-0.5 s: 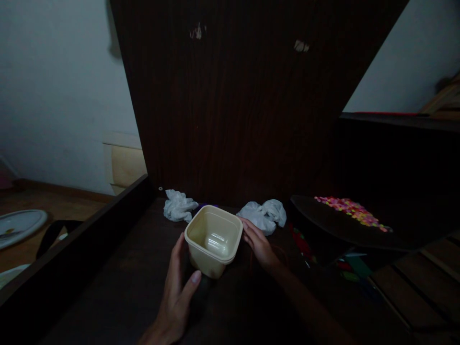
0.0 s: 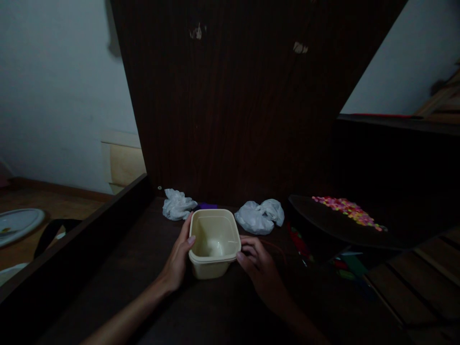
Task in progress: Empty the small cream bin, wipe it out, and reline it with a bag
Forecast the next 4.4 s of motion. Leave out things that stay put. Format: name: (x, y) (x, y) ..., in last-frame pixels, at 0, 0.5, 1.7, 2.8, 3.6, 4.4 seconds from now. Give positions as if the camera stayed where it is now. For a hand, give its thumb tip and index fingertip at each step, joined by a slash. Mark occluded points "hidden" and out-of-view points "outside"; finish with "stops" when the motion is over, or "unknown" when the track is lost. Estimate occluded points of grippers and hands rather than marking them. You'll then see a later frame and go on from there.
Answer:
white plastic liner bag: (178, 205) (179, 204) (213, 175) (234, 202) (217, 179) (213, 191)
left hand: (190, 234)/(194, 214) (183, 218)/(183, 210) (186, 171)/(189, 181) (191, 184)/(198, 182) (186, 134)/(184, 144) (180, 173)/(178, 178)
right hand: (236, 252)/(235, 245) (247, 243)/(244, 240) (249, 180)/(251, 184) (259, 169)/(264, 174) (247, 193)/(244, 191) (243, 211)/(246, 203)

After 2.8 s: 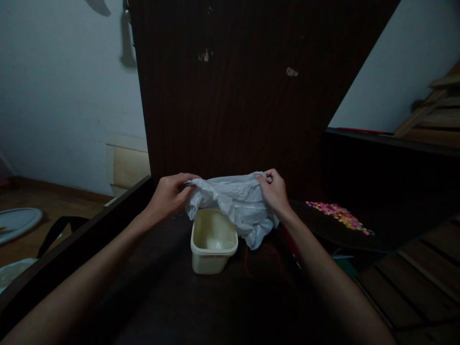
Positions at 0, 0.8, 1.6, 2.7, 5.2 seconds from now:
white plastic liner bag: (234, 203) (219, 182) (214, 194) (220, 213) (204, 236)
left hand: (196, 186)/(201, 184) (194, 143)/(192, 151) (184, 176)/(182, 180) unknown
right hand: (256, 174)/(260, 179) (245, 195)/(243, 193) (241, 213)/(244, 205) (259, 198)/(254, 194) (212, 276)/(220, 275)

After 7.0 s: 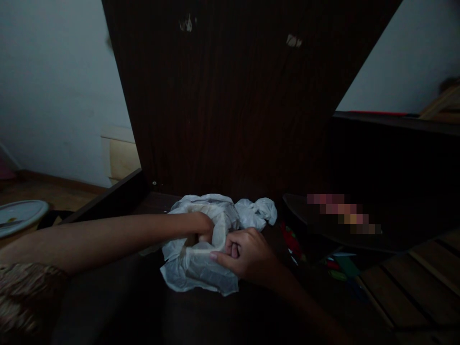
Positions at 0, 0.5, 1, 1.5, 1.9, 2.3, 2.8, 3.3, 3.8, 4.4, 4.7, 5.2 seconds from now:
white plastic liner bag: (201, 243) (201, 244) (198, 244) (197, 245) (195, 245) (188, 241) (194, 241) (192, 245) (198, 244) stops
right hand: (212, 256)/(230, 260) (216, 269)/(226, 273) (215, 236)/(220, 242) (191, 247)/(192, 243) (188, 254)/(194, 244) (188, 245)/(196, 249) (194, 270)/(198, 258) (208, 241)/(204, 245) (196, 258)/(201, 249) unknown

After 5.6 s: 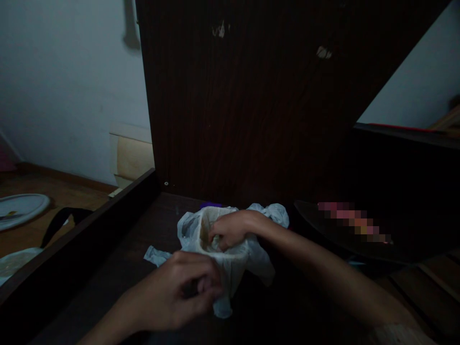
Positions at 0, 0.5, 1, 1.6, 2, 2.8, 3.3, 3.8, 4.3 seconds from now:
white plastic liner bag: (219, 247) (220, 255) (218, 257) (216, 258) stops
brown bin rim ring: hidden hidden hidden (272, 260) (298, 269) (223, 231) stops
left hand: (218, 290)/(219, 294) (211, 257)/(204, 207) (205, 274)/(197, 212) (220, 222)/(223, 208) (220, 210)/(225, 212) (210, 223)/(213, 206) (210, 246)/(213, 208) (210, 246)/(211, 206) (210, 250)/(207, 206)
right hand: (221, 250)/(216, 249) (248, 261)/(244, 214) (241, 273)/(238, 223) (273, 302)/(268, 291) (300, 293)/(295, 292) (226, 254)/(225, 257) (245, 246)/(243, 209) (242, 253)/(236, 214) (242, 256)/(238, 214)

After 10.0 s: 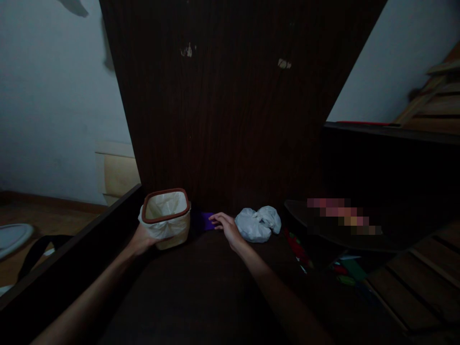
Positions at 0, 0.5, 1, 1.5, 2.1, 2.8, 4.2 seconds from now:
small cream bin: (167, 220) (173, 210) stops
white plastic liner bag: (166, 218) (172, 208) stops
brown bin rim ring: (166, 205) (173, 197) stops
purple cloth: (206, 221) (206, 222) (205, 222) (216, 222) stops
left hand: (170, 236)/(166, 205) (177, 222)/(171, 199) (177, 220)/(164, 197) (168, 228)/(142, 199) (195, 268)/(201, 251) (201, 288)/(210, 257) (201, 288)/(210, 257)
right hand: (215, 216)/(210, 219) (211, 227)/(207, 228) (201, 235)/(197, 224) (212, 239)/(211, 226) (226, 275)/(224, 253) (222, 282)/(219, 258) (222, 283)/(219, 259)

